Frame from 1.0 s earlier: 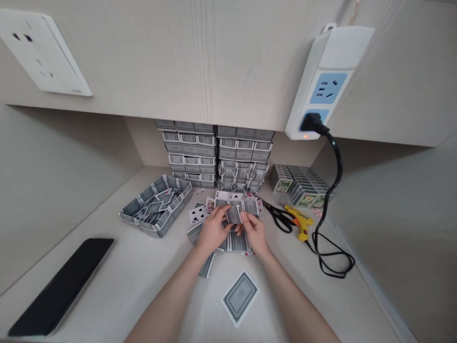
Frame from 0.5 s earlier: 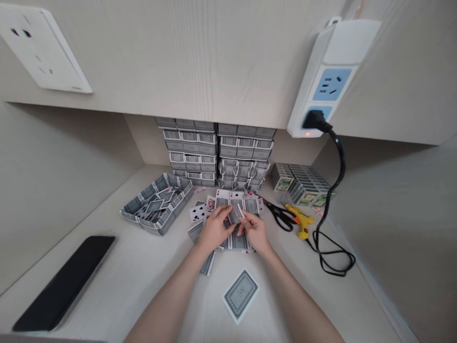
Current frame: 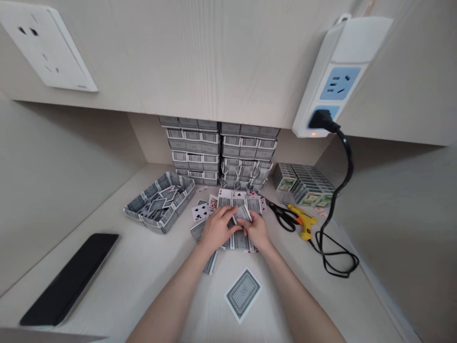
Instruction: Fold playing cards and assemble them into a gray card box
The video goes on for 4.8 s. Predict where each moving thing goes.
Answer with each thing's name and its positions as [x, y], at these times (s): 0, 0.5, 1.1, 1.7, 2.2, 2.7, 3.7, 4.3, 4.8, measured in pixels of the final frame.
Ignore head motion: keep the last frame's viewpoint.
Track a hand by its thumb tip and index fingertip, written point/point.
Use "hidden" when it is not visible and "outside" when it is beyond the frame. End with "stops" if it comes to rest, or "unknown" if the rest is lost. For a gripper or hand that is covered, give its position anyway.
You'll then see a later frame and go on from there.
black-pip playing card: [201, 212] [201, 208] [202, 203] [240, 216] [241, 216] [241, 212] stops
black-pip playing card: hidden hidden hidden [200, 209] [203, 209] [204, 197] [233, 215] [235, 220] [234, 219]
left hand: [240, 227]/[240, 209] [204, 214]/[207, 202] [205, 208]/[202, 197] [232, 218]/[236, 205] [205, 213]/[206, 200] [211, 202]/[205, 193] [231, 209]/[227, 200] [231, 212]/[231, 212] [231, 212]/[230, 211]
right hand: [239, 218]/[242, 217] [248, 214]/[255, 205] [248, 214]/[248, 209] [248, 211]/[246, 217] [249, 210]/[248, 218] [246, 212]/[248, 211] [242, 215]/[239, 216] [244, 212]/[242, 218] [239, 215]/[240, 219]

